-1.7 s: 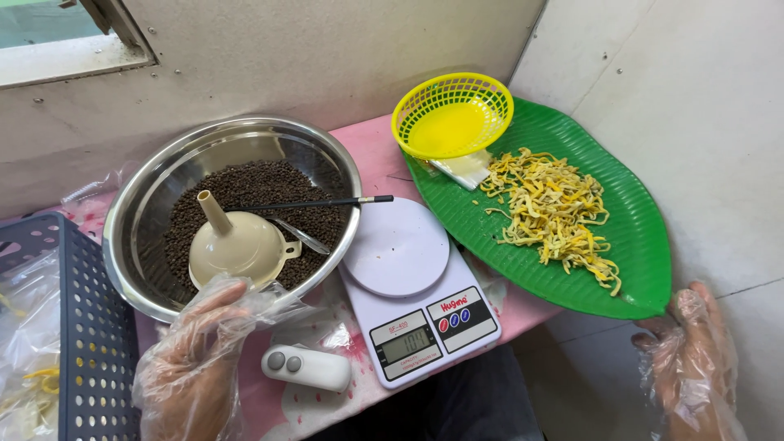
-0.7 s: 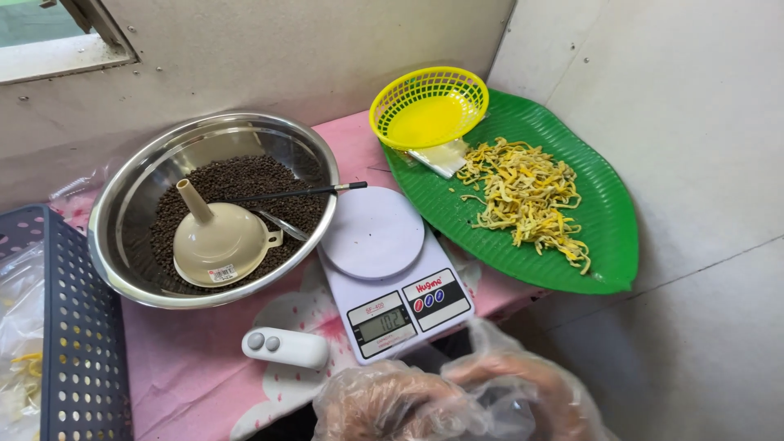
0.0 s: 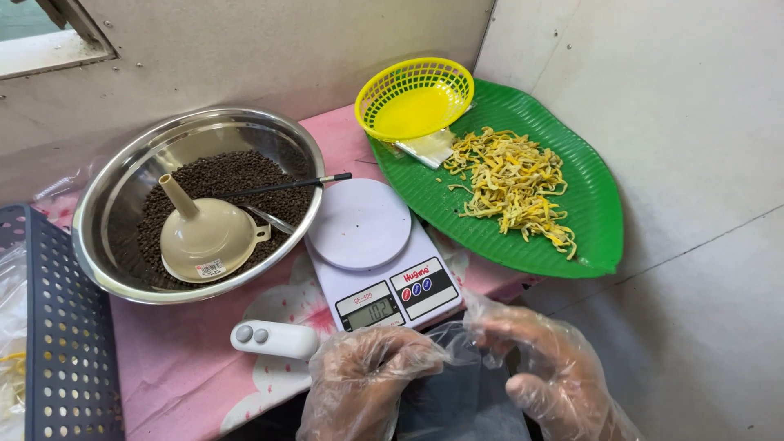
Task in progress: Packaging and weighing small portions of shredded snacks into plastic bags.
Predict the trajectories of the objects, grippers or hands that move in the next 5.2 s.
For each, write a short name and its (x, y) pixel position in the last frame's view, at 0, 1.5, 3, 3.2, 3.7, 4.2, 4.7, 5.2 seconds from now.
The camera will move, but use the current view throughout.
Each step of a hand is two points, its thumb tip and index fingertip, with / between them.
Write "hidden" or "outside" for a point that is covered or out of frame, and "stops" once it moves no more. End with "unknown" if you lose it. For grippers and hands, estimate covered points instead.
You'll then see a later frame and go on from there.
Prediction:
small clear plastic bag: (456, 386) (455, 394) (452, 395) (451, 394) (433, 388) (393, 378) (347, 360) (258, 362)
left hand: (430, 348)/(436, 359) (441, 345)/(441, 362) (440, 344)/(440, 369) (438, 348)/(437, 364) (424, 346)/(424, 362) (367, 331)/(369, 331) (328, 296)/(336, 305) (286, 272)/(286, 285)
right hand: (509, 389)/(478, 324) (472, 339)/(474, 339) (462, 345)/(463, 327) (468, 358)/(482, 291) (508, 277)/(504, 268) (366, 255)/(351, 239) (354, 276)/(352, 275) (267, 254)/(262, 240)

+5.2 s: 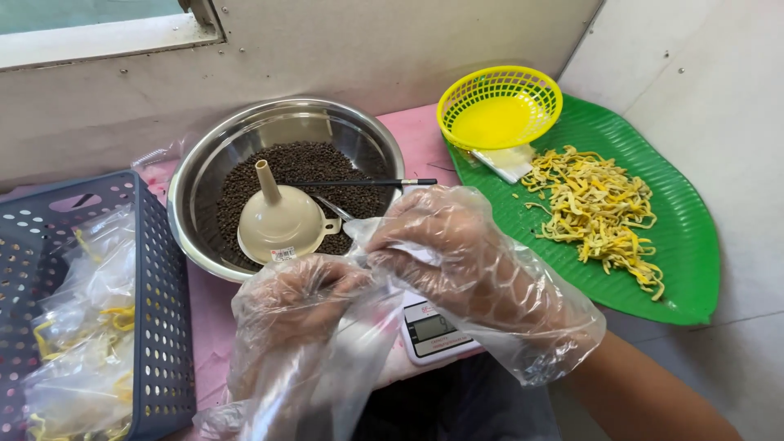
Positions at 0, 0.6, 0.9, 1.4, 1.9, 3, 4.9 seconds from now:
small clear plastic bag: (337, 361) (391, 343) (338, 229) (258, 173) (260, 163) (268, 157) (585, 370)
left hand: (361, 272)/(355, 283) (378, 241)/(372, 229) (292, 205)/(291, 197) (257, 210)/(257, 188) (252, 185)/(246, 185) (259, 162)/(253, 163) (443, 428)/(466, 420)
right hand: (372, 260)/(369, 246) (386, 212)/(385, 219) (320, 164)/(317, 169) (276, 173)/(277, 164) (288, 167)/(300, 159) (285, 166)/(281, 158) (677, 347)/(652, 313)

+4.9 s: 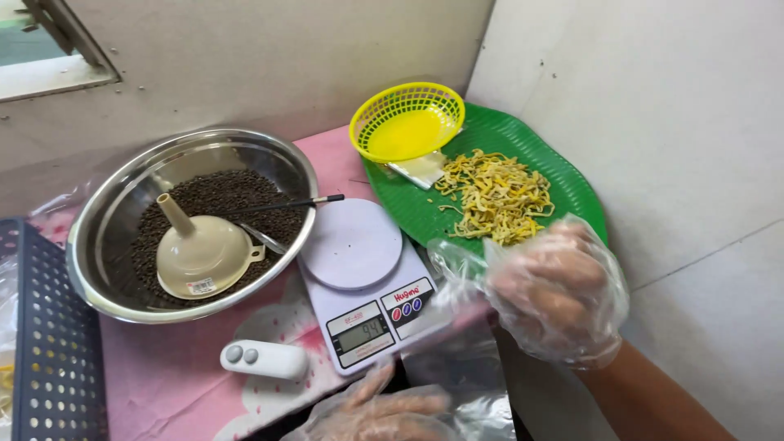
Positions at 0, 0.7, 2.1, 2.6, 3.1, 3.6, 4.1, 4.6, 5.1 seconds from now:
small clear plastic bag: (456, 337) (492, 363) (476, 349) (466, 356) (485, 325) (501, 327) (489, 347) (447, 367) (523, 413)
pale yellow snack strip: hidden hidden hidden hidden (501, 192) (516, 286) (483, 336) (492, 368) (502, 402)
left hand: (384, 426)/(410, 415) (484, 347)/(466, 388) (475, 361)/(466, 380) (460, 365)/(456, 375) (478, 324)/(475, 343) (496, 325)/(490, 343) (483, 346)/(485, 368) (453, 376)/(452, 384) outside/(496, 371)
right hand: (521, 303)/(505, 278) (529, 359)/(537, 363) (540, 226)/(534, 216) (444, 209)/(461, 206) (508, 173)/(508, 171) (532, 288)/(523, 275) (531, 313)/(514, 298) (486, 362)/(513, 368) (567, 370)/(569, 386)

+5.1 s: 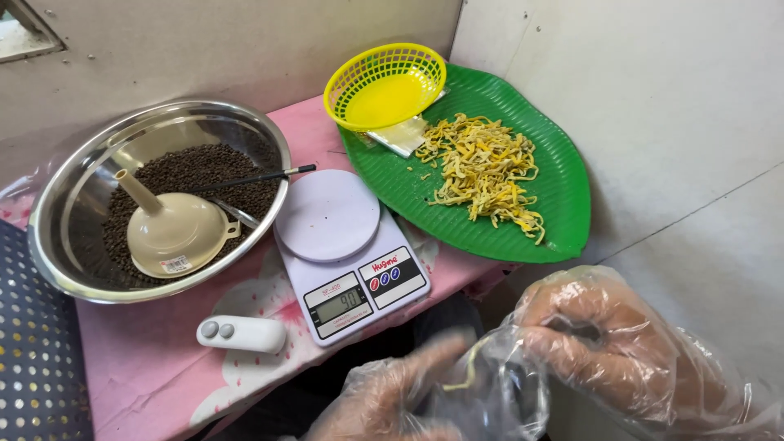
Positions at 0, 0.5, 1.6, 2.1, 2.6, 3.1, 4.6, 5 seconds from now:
small clear plastic bag: (488, 382) (463, 357) (468, 388) (465, 386) (460, 372) (446, 375) (450, 351) (458, 344)
pale yellow snack strip: (467, 372) (449, 345) (462, 371) (464, 372) (466, 373) (441, 362) (446, 349) (444, 351)
left hand: outside/(467, 341) (378, 361)/(394, 359) (432, 378)/(432, 395) (445, 376)/(441, 377) (417, 370)/(420, 361) (415, 354)/(412, 363) (417, 332)/(420, 345) (427, 327)/(429, 339)
right hand: (528, 338)/(533, 354) (516, 331)/(509, 344) (505, 352)/(491, 332) (466, 375)/(477, 379) (471, 347)/(477, 348) (449, 341)/(451, 337) (483, 169)/(482, 167) (467, 172)/(464, 176)

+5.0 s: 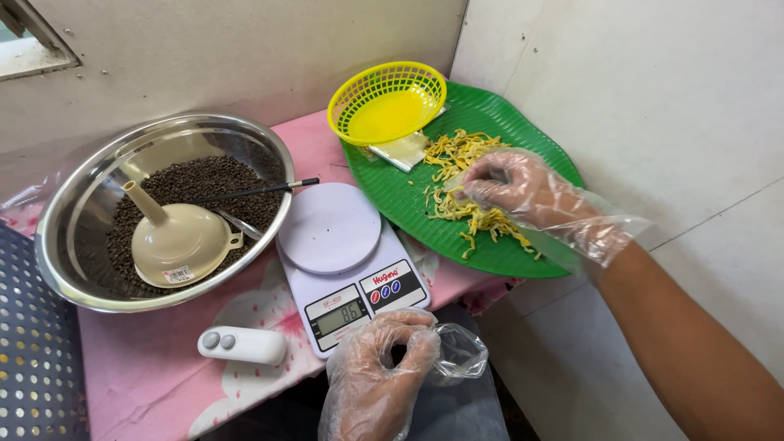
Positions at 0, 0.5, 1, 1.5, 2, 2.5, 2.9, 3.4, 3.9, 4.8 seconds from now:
small clear plastic bag: (457, 360) (444, 363) (442, 365) (438, 368) (445, 364) (444, 379) (444, 384) (421, 387) (424, 395) (446, 362)
curved yellow snack strip: hidden (415, 224) (415, 224) (411, 223) (479, 295) (450, 361) (446, 380) (414, 404) (429, 391) hidden
left hand: (427, 342)/(428, 355) (412, 345)/(418, 358) (409, 347)/(415, 360) (407, 352)/(412, 363) (414, 342)/(415, 360) (419, 352)/(416, 366) (418, 357)/(418, 375) (397, 361)/(405, 378) (397, 370)/(408, 373) (425, 327)/(433, 336)
right hand: (467, 189)/(464, 193) (430, 222)/(426, 204) (427, 218)/(423, 208) (416, 222)/(415, 220) (506, 300)/(494, 293) (463, 372)/(455, 362) (464, 362)/(461, 354) (441, 396)/(437, 377) (411, 395)/(418, 386) (414, 388)/(410, 333)

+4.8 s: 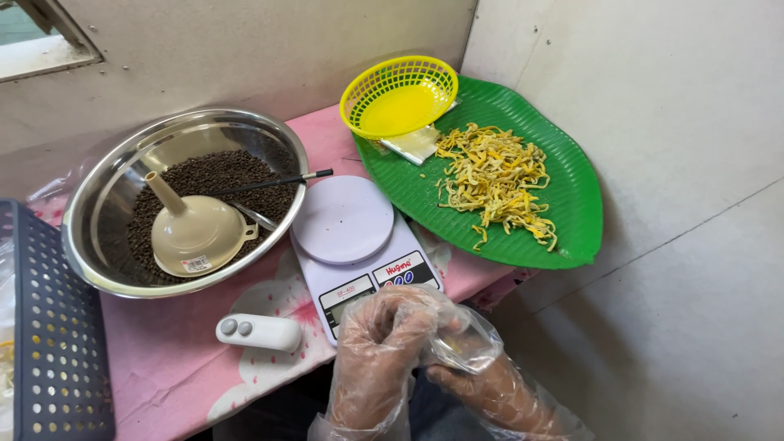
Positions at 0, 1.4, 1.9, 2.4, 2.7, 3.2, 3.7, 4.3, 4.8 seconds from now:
small clear plastic bag: (459, 347) (425, 349) (436, 348) (451, 348) (449, 350) (442, 343) (455, 344) (471, 293) (435, 278)
curved yellow snack strip: hidden hidden hidden (433, 383) (439, 387) (420, 376) (459, 376) (486, 364) (466, 346)
curly yellow snack strip: (480, 238) (480, 238) (475, 242) (477, 297) (476, 318) (444, 336) (456, 346) (481, 366) hidden
left hand: (439, 309)/(448, 319) (404, 320)/(416, 334) (416, 318)/(423, 329) (428, 303)/(444, 319) (427, 302)/(438, 318) (425, 300)/(435, 311) (437, 298)/(443, 298) (466, 337)/(474, 333) (469, 318)/(465, 322)
right hand: (427, 373)/(422, 320) (459, 204)/(455, 200) (478, 237)/(475, 226) (489, 282)/(485, 278) (495, 313)/(491, 302) (471, 318)/(448, 301) (480, 311)/(472, 305) (502, 236)/(504, 241) (449, 222)/(454, 235)

